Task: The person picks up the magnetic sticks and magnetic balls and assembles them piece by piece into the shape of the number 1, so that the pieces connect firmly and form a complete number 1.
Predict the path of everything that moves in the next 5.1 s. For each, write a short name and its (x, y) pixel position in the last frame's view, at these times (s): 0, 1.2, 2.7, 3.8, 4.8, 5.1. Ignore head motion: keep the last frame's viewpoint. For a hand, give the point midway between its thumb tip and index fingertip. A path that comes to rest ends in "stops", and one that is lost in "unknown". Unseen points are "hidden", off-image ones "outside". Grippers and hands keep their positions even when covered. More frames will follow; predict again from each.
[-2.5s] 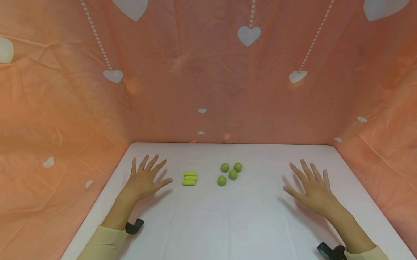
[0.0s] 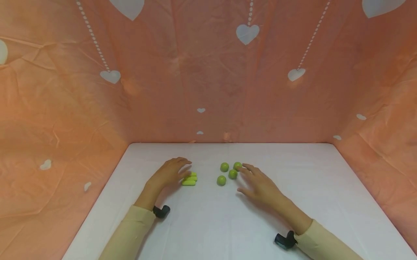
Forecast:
yellow-green magnetic stick: (192, 174) (192, 173) (203, 173) (217, 182) (225, 191) (226, 193)
green magnetic ball: (222, 181) (222, 181) (223, 184) (235, 187) (239, 184) (238, 185)
left hand: (188, 168) (188, 174) (201, 174) (214, 185) (223, 194) (224, 196)
right hand: (236, 179) (220, 181) (220, 185) (232, 189) (236, 186) (236, 186)

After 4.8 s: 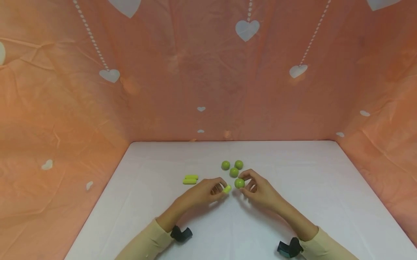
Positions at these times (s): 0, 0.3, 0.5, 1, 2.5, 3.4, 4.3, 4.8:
yellow-green magnetic stick: (226, 190) (227, 192) (228, 192) (229, 193) (233, 191) stops
left hand: (224, 193) (225, 195) (225, 195) (226, 195) (223, 179) (232, 172) (233, 175) (231, 177)

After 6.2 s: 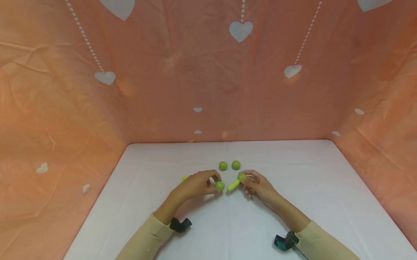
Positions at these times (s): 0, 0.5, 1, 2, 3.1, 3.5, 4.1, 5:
yellow-green magnetic stick: (233, 186) (234, 182) (234, 182) (236, 182) (236, 184) (236, 184) (237, 184) (241, 180)
green magnetic ball: (220, 186) (222, 188) (224, 189) (226, 188) (228, 187) (228, 188) (230, 187) (234, 182)
left hand: (217, 187) (220, 190) (222, 191) (224, 191) (225, 189) (225, 189) (217, 183) (194, 172)
right hand: (239, 177) (240, 175) (240, 175) (240, 175) (230, 185) (228, 186) (229, 185) (233, 181)

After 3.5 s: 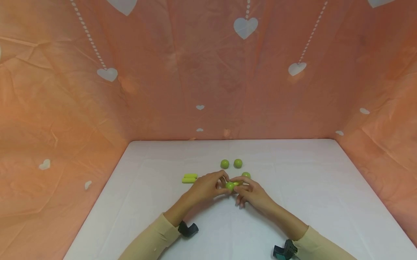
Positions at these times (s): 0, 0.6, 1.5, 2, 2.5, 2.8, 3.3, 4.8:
yellow-green magnetic stick: (191, 176) (191, 176) (191, 176) (191, 176) (192, 176) (192, 176) (194, 172) (215, 180)
green magnetic ball: (230, 186) (232, 186) (236, 181) stops
left hand: (227, 188) (219, 182) (196, 170) (191, 174) (190, 176) (190, 176) (191, 172) (213, 183)

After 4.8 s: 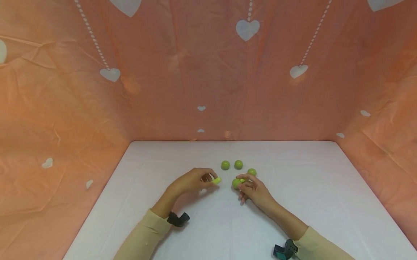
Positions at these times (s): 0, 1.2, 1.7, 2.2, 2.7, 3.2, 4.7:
yellow-green magnetic stick: (215, 181) (226, 189) stops
left hand: (213, 184) (224, 192) (225, 192) (226, 191) (226, 189) (220, 174) (223, 166)

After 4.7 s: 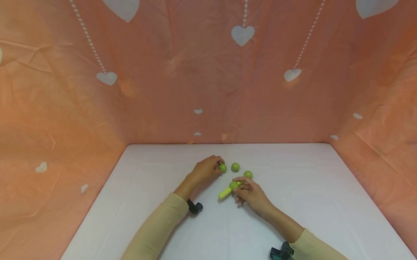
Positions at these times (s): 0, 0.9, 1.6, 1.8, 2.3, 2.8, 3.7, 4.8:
green magnetic ball: (223, 168) (221, 171) (216, 178) (214, 181) (210, 189) (211, 197) (214, 200) (215, 202)
left hand: (220, 169) (220, 172) (214, 180) (212, 183) (208, 191) (208, 199) (212, 202) (209, 199)

